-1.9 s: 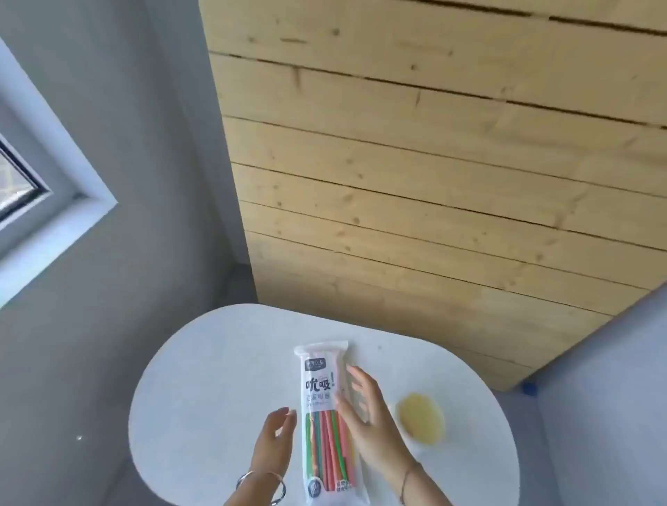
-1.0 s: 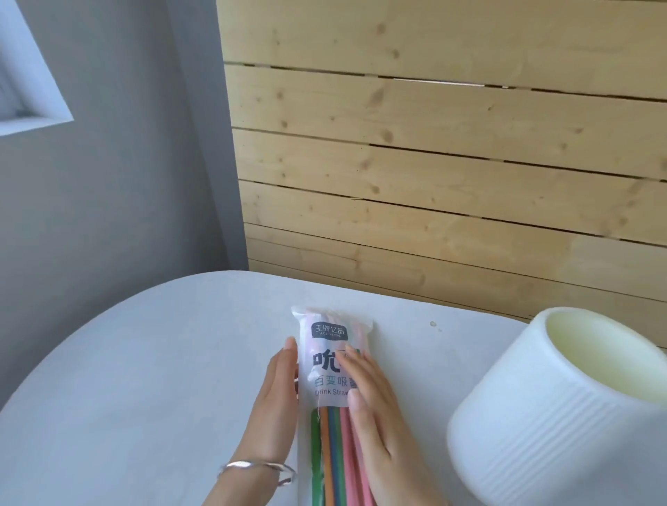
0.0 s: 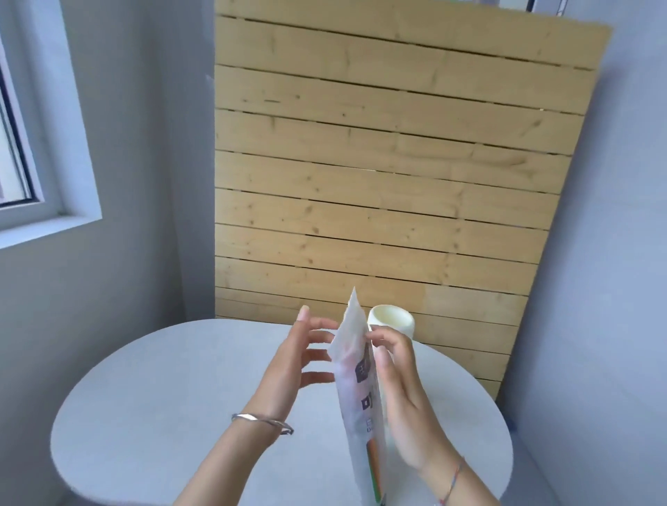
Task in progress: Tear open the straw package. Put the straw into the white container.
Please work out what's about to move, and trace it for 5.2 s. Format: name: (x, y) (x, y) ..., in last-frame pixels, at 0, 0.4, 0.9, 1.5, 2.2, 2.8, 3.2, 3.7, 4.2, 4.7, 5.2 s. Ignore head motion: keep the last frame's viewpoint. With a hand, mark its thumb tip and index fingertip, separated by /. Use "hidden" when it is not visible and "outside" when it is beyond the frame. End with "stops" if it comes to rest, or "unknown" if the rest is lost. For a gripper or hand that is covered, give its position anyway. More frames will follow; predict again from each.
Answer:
plastic straw package: (361, 402) (406, 439) (428, 445) (413, 452) (340, 341) (281, 319) (265, 255) (280, 242) (275, 302) (262, 314) (268, 319)
bunch of pink and green straws: hidden hidden hidden hidden hidden hidden hidden hidden hidden (384, 283) (421, 280)
left hand: (312, 307)/(346, 331) (400, 330)/(384, 350) (426, 346)/(434, 376) (402, 334)/(406, 379) (311, 306)/(317, 350) (317, 288)/(346, 305) (360, 285)/(344, 273) (354, 269)/(355, 263) (318, 289)/(334, 287) (301, 293)/(317, 290) (313, 298)/(321, 294)
right hand: (379, 352)/(359, 340) (414, 347)/(388, 366) (423, 356)/(417, 389) (409, 368)/(387, 386) (364, 270)/(374, 292) (349, 311)/(348, 321) (399, 299)/(361, 290) (402, 304)/(366, 292) (390, 296)/(380, 296) (403, 293)/(398, 294) (438, 281)/(430, 299)

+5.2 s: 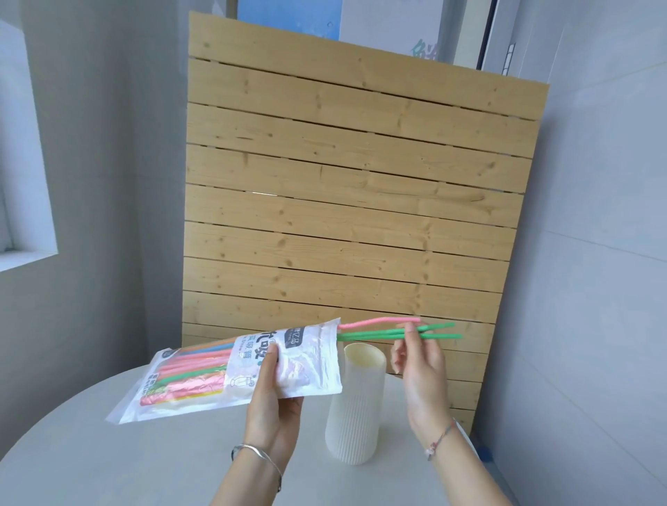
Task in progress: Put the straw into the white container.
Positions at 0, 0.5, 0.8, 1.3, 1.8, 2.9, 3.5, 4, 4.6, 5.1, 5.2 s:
plastic straw package: (233, 370) (232, 368) (214, 366) (236, 358) (236, 341) (248, 293) (230, 384) (251, 367) (253, 369) (221, 380) (223, 380)
bunch of pink and green straws: (386, 331) (436, 316) (483, 282) (396, 331) (383, 339) stops
bunch of blue, red, orange and green straws: hidden hidden hidden hidden hidden hidden (350, 321) (370, 325) (429, 313) (489, 272) (476, 274)
left hand: (282, 343)/(291, 337) (280, 338)/(288, 333) (266, 339)/(269, 337) (288, 340)/(291, 337) (293, 327)/(292, 322) (306, 307)/(302, 302) (263, 343)/(282, 340) (289, 338)/(304, 336) (295, 343)/(307, 339) (267, 351)/(274, 347) (268, 349)/(274, 346)
right hand: (405, 322)/(398, 341) (436, 294)/(415, 313) (483, 261)/(462, 283) (379, 333)/(376, 337) (335, 334)/(358, 361) (356, 333)/(330, 331) (394, 293)/(394, 300) (365, 310)/(343, 313) (403, 296)/(387, 314) (469, 253)/(441, 286) (455, 257)/(429, 288)

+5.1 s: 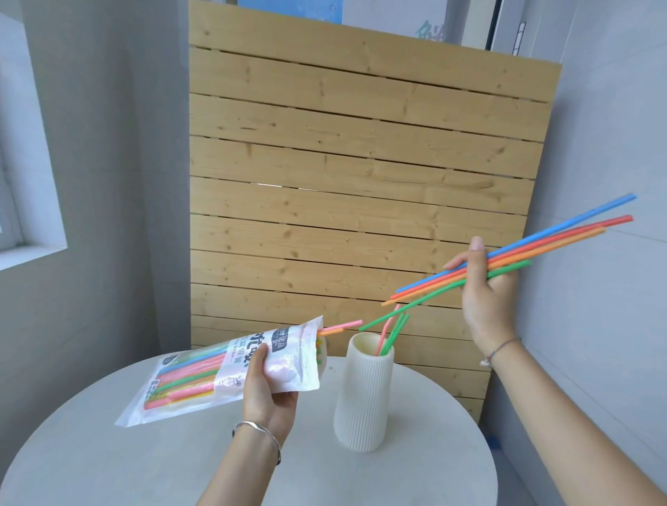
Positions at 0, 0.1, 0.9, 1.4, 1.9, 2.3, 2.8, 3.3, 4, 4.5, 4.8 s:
plastic straw package: (229, 370) (231, 370) (235, 372) (222, 358) (246, 355) (230, 361) (232, 353) (240, 279) (229, 339) (238, 347) (228, 356)
bunch of blue, red, orange and green straws: (500, 258) (486, 260) (382, 337) (382, 337) (382, 337) (382, 337) hidden hidden hidden hidden hidden
bunch of pink and orange straws: (336, 329) (337, 328) (346, 330) (363, 326) (427, 304) (448, 260) (377, 331) hidden hidden hidden hidden
bunch of blue, pink, yellow, orange and green straws: hidden hidden hidden hidden hidden hidden hidden hidden (347, 318) (382, 305) (411, 295)
left hand: (275, 341)/(281, 338) (275, 339)/(282, 336) (285, 339)/(290, 340) (276, 329)/(281, 328) (299, 329)/(302, 327) (288, 332)/(292, 335) (288, 328)/(292, 329) (318, 301)/(308, 291) (278, 314)/(290, 313) (283, 321)/(293, 319) (272, 326)/(285, 319)
right hand: (479, 240)/(449, 274) (464, 244)/(438, 276) (400, 294)/(418, 302) (378, 321)/(377, 329) (411, 292)/(392, 308) (432, 256)/(421, 279) (400, 286)/(413, 265) (373, 302)/(343, 301) (358, 298)/(362, 311) (388, 280)/(376, 298) (436, 260)/(420, 282)

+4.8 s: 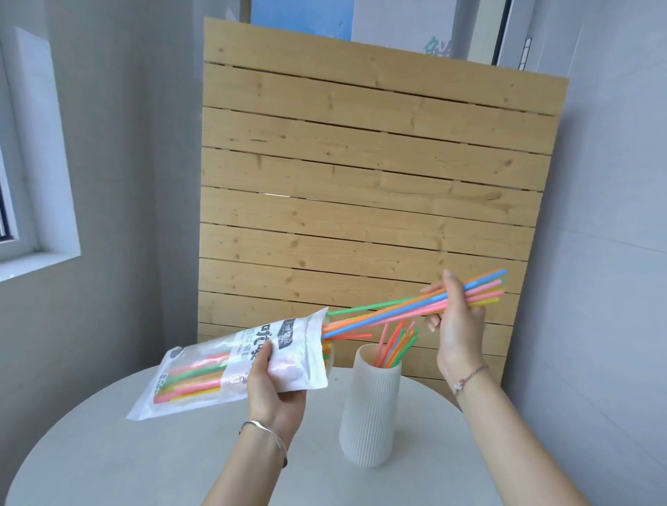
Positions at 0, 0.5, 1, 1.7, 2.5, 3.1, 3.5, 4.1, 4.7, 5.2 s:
plastic straw package: (236, 365) (242, 364) (220, 370) (220, 368) (244, 293) (232, 340) (226, 369) (240, 368) (232, 371) (227, 371)
bunch of blue, pink, yellow, orange and green straws: (419, 307) (449, 296) (448, 288) (383, 341) (390, 347) hidden hidden hidden hidden hidden
bunch of green, red and pink straws: hidden hidden hidden hidden hidden (354, 361) (377, 323) (438, 304) (408, 312) (389, 335)
left hand: (280, 335)/(292, 329) (289, 340)/(295, 336) (274, 346)/(277, 345) (275, 345)/(279, 343) (313, 329)/(304, 316) (289, 337)/(296, 334) (273, 345)/(282, 339) (292, 346)/(296, 347) (286, 348)/(288, 350) (283, 347)/(284, 351)
right hand: (445, 273)/(428, 294) (429, 270)/(419, 296) (430, 264)/(425, 296) (382, 307)/(381, 296) (360, 347)/(343, 341) (349, 332)/(347, 339) (417, 289)/(417, 308) (427, 278)/(415, 301) (380, 304)/(388, 320) (378, 304)/(387, 265)

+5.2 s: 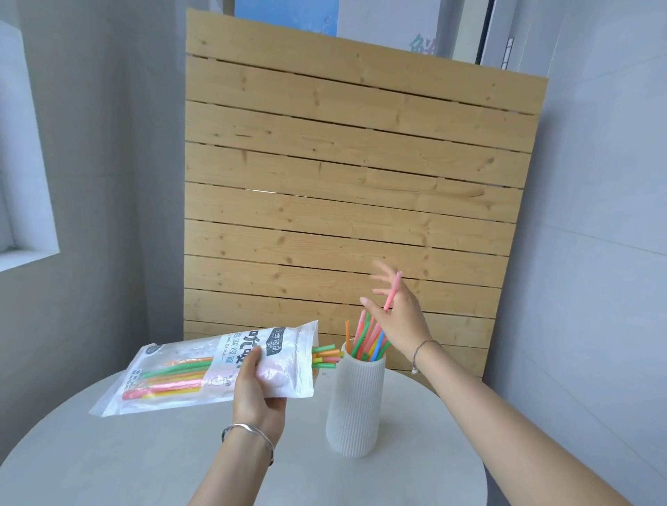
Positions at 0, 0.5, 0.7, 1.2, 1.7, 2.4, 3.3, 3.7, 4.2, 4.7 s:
plastic straw package: (213, 367) (213, 368) (208, 363) (200, 369) (229, 371) (224, 373) (205, 374) (209, 375) (202, 357) (211, 331)
bunch of green, red and pink straws: (373, 329) (363, 341) hidden hidden hidden hidden hidden hidden hidden hidden
bunch of orange, green and yellow straws: hidden hidden hidden (337, 326) (371, 329) (439, 283) (369, 324) (361, 335) (364, 329) (364, 329)
left hand: (269, 343)/(270, 346) (270, 343)/(272, 346) (268, 337)/(269, 340) (255, 335)/(263, 334) (277, 343)/(286, 339) (277, 347)/(279, 347) (265, 350)/(263, 351) (266, 348)/(266, 349) (268, 338)/(269, 342) (276, 341)/(271, 342)
right hand: (362, 299)/(371, 261) (356, 309)/(354, 292) (354, 302)/(345, 293) (361, 312)/(358, 316) (366, 304)/(358, 322) (413, 268)/(401, 293) (357, 284)/(363, 304) (348, 301)/(349, 284) (343, 345)/(335, 331) (334, 369)/(326, 381)

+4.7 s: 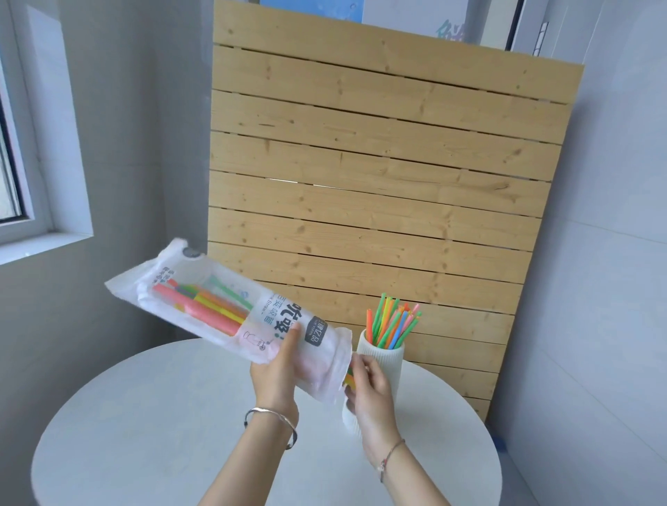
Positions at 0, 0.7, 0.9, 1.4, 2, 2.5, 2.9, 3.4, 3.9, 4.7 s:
plastic straw package: (238, 313) (256, 362) (253, 359) (258, 358) (235, 362) (237, 360) (237, 360) (242, 363) (238, 365) (223, 318)
bunch of pink, green and orange straws: hidden (380, 332) (393, 327) (429, 309) (455, 275) (414, 282) (391, 315) (382, 324) (387, 328) (387, 328)
bunch of yellow, green, purple and pink straws: hidden hidden hidden hidden (234, 371) (235, 369) (235, 369) (242, 371) (238, 372) (234, 330)
left hand: (299, 325)/(293, 326) (301, 342)/(311, 337) (296, 337)/(306, 334) (305, 337)/(311, 337) (285, 340)/(286, 345) (286, 338)/(289, 342) (287, 339)/(289, 342) (291, 342)/(293, 347) (292, 344)/(293, 348) (282, 326)/(275, 328)
right hand: (354, 355)/(346, 366) (374, 308)/(369, 320) (390, 301)/(380, 323) (398, 292)/(389, 315) (436, 259)/(425, 288) (388, 286)/(392, 296) (370, 306)/(381, 312) (371, 313)/(374, 292) (369, 321)/(373, 283) (346, 356)/(320, 352)

